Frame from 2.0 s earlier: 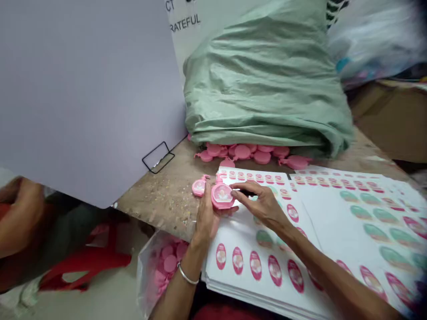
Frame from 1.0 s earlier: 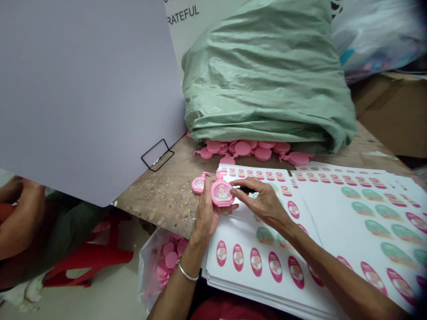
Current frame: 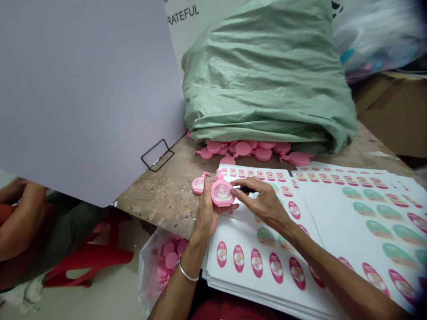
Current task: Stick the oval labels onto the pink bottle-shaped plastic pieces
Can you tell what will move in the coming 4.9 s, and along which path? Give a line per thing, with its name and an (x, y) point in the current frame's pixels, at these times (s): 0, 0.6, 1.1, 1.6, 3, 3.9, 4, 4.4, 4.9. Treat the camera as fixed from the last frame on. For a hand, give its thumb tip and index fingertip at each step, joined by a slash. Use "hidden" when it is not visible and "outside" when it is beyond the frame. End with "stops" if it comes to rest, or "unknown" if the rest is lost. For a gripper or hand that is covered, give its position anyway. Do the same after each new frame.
pink bottle-shaped plastic piece: (223, 193) (219, 192) (198, 198) (193, 188) stops
pink bottle-shaped plastic piece: (244, 148) (244, 148) (244, 148) (238, 148) (229, 191) (227, 190) (227, 192) (236, 198) (237, 199)
black tweezers: (245, 188) (250, 181) (252, 156) hidden (258, 196) (266, 193) (272, 192) (262, 194) (261, 195)
oval pink picture label: (223, 192) (221, 192) (200, 198) (193, 188) stops
oval pink picture label: hidden hidden (242, 199) (242, 199) (242, 199) (245, 194) (249, 191) (236, 199) (235, 199)
left hand: (209, 178)/(219, 176) (219, 184)/(219, 181) (198, 186)/(198, 192) (190, 177)/(186, 175) (231, 185)/(229, 185) (226, 183)/(225, 181) (228, 182)/(226, 181) (223, 179)/(236, 182) (225, 181)/(239, 185)
right hand: (232, 190)/(230, 186) (233, 186)/(239, 172) (248, 158)/(250, 153) (235, 153)/(243, 143) (255, 194)/(256, 198) (255, 192)/(263, 194) (259, 188)/(265, 192) (247, 193)/(242, 189) (245, 194)/(240, 191)

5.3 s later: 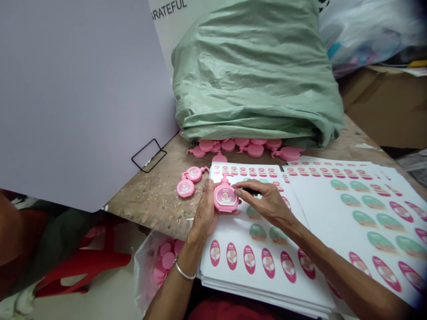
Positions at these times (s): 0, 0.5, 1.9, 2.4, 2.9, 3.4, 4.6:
pink bottle-shaped plastic piece: (225, 197) (226, 197) (197, 195) (198, 196) hidden hidden hidden
pink bottle-shaped plastic piece: (220, 159) (220, 159) (218, 158) (214, 158) (216, 177) (198, 193) (197, 190)
black tweezers: (250, 191) (250, 190) hidden hidden (230, 177) (244, 178) (237, 188)
oval pink picture label: (226, 196) (227, 197) (196, 193) (200, 195) hidden hidden hidden
left hand: (215, 178)/(231, 181) (228, 186)/(232, 183) (197, 186)/(196, 186) (195, 187)/(198, 183) (207, 181)/(208, 178) (199, 184)/(200, 180) (203, 181)/(202, 178)
right hand: (235, 191)/(231, 188) (235, 190)/(232, 189) (215, 158)/(224, 157) (210, 153)/(216, 154) (219, 169)/(219, 173) (235, 181)/(234, 184) (234, 187)/(233, 190)

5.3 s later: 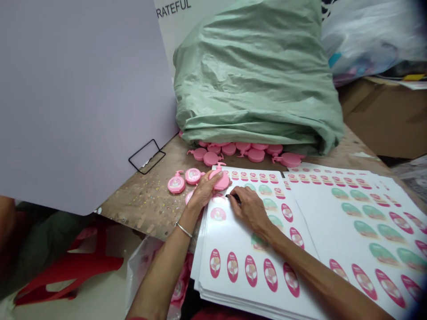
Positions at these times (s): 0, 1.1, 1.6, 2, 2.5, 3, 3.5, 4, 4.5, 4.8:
pink bottle-shaped plastic piece: (220, 180) (220, 180) (222, 183) (231, 195) (232, 195) (231, 195) (232, 195) (231, 195) (236, 204) (193, 206)
black tweezers: (233, 196) (231, 197) (256, 182) (254, 190) (254, 193) (252, 192) (251, 192) (251, 191) (250, 182) (249, 177)
oval pink picture label: (219, 199) (219, 199) (234, 182) (234, 193) (235, 195) (233, 195) (233, 195) (233, 194) (235, 203) (192, 204)
left hand: (225, 172)/(224, 173) (222, 172)/(225, 173) (220, 171)/(225, 174) (221, 177)/(234, 180) (220, 176)/(238, 181) (219, 176)/(238, 181) (220, 177)/(238, 180) (237, 189)/(239, 183) (251, 216)/(245, 197) (195, 200)/(199, 199)
right hand: (230, 196)/(231, 198) (225, 197)/(230, 198) (243, 182)/(241, 179) (245, 190)/(243, 185) (246, 193)/(246, 187) (245, 192)/(243, 186) (245, 192)/(244, 186) (245, 191)/(243, 185) (232, 190)/(240, 171) (235, 179)/(238, 172)

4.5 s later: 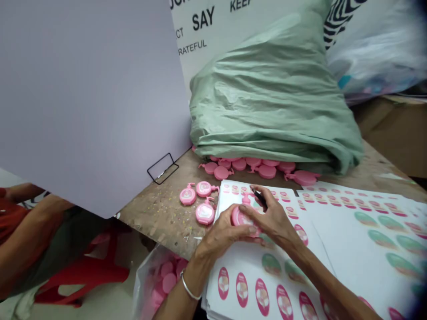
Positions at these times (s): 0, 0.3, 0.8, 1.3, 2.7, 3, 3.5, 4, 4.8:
pink bottle-shaped plastic piece: (245, 219) (203, 217) (185, 217) stops
pink bottle-shaped plastic piece: (222, 173) (222, 173) (218, 173) (213, 204) (229, 205) (229, 205) (229, 204) (234, 208) (235, 209)
black tweezers: (260, 197) (259, 193) (244, 194) (226, 195) (242, 229) (243, 228) (241, 231) (258, 207) (257, 208)
oval pink picture label: (244, 217) (203, 215) (192, 215) (183, 214) stops
oval pink picture label: (227, 230) (227, 230) (227, 230) (227, 230) (227, 230) (227, 230) (227, 230) (237, 206) (236, 208)
left hand: (260, 231)/(254, 212) (206, 211)/(209, 210) (186, 207)/(185, 205) (213, 197)/(233, 205) (234, 197)/(234, 199) (234, 197)/(235, 198) (233, 196)/(234, 197) (225, 191)/(235, 193) (226, 192)/(237, 194)
right hand: (241, 204)/(249, 186) (244, 194)/(248, 187) (213, 171)/(220, 166) (211, 210)/(220, 188) (241, 226)/(241, 231) (241, 226)/(242, 230) (233, 231)/(239, 233) (248, 205)/(244, 200) (247, 207)/(243, 203)

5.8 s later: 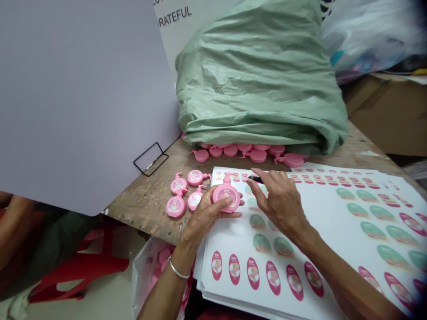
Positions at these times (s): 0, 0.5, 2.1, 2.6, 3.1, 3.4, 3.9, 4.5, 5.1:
pink bottle-shaped plastic piece: (226, 197) (209, 207) hidden (180, 200) stops
pink bottle-shaped plastic piece: (258, 156) (258, 156) (258, 156) (258, 156) (258, 156) (267, 157) (253, 166) (204, 210) (218, 223)
black tweezers: (256, 179) (273, 170) hidden (294, 182) (294, 180) (292, 187) (287, 203) (280, 226) (313, 237)
oval pink picture label: (226, 196) (209, 206) hidden (178, 199) stops
left hand: (236, 199)/(234, 190) (211, 196)/(209, 197) (187, 202)/(188, 194) (214, 218)/(212, 206) (218, 225)/(215, 212) (239, 236)/(241, 220) (241, 224)/(234, 200) (208, 201)/(206, 195) (224, 216)/(217, 206)
right hand: (243, 186)/(246, 171) (260, 172)/(264, 165) unknown

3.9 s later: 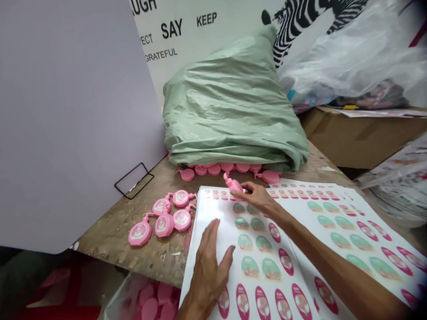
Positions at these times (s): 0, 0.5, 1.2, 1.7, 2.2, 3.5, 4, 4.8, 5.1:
pink bottle-shaped plastic piece: (234, 187) (188, 238) (205, 250) (223, 252) (223, 252) (211, 211) (211, 211) (213, 219) (213, 220)
black tweezers: (267, 221) (263, 246) (292, 254) outside outside (235, 205) (233, 206) (238, 209) (237, 213)
white sheet of pink and green stickers: (244, 248) (244, 248) (240, 242) (357, 257) (351, 260) (334, 248) stops
oval pink picture label: hidden hidden hidden (225, 208) (225, 208) (225, 208) (223, 208) (218, 213) (216, 217)
left hand: (226, 247)/(219, 221) (192, 225)/(192, 218) (209, 240)/(203, 229) (227, 246)/(219, 234) (223, 243)/(219, 235) (215, 202)/(214, 203) (215, 202)/(214, 203) (201, 201)/(214, 199) (201, 202)/(212, 198)
right hand: (232, 191)/(237, 189) (251, 243)/(249, 241) (290, 251)/(290, 253) outside (403, 238)/(422, 248) (234, 205)/(233, 207) (228, 205)/(233, 206) (228, 208)/(226, 203) (227, 212)/(225, 208)

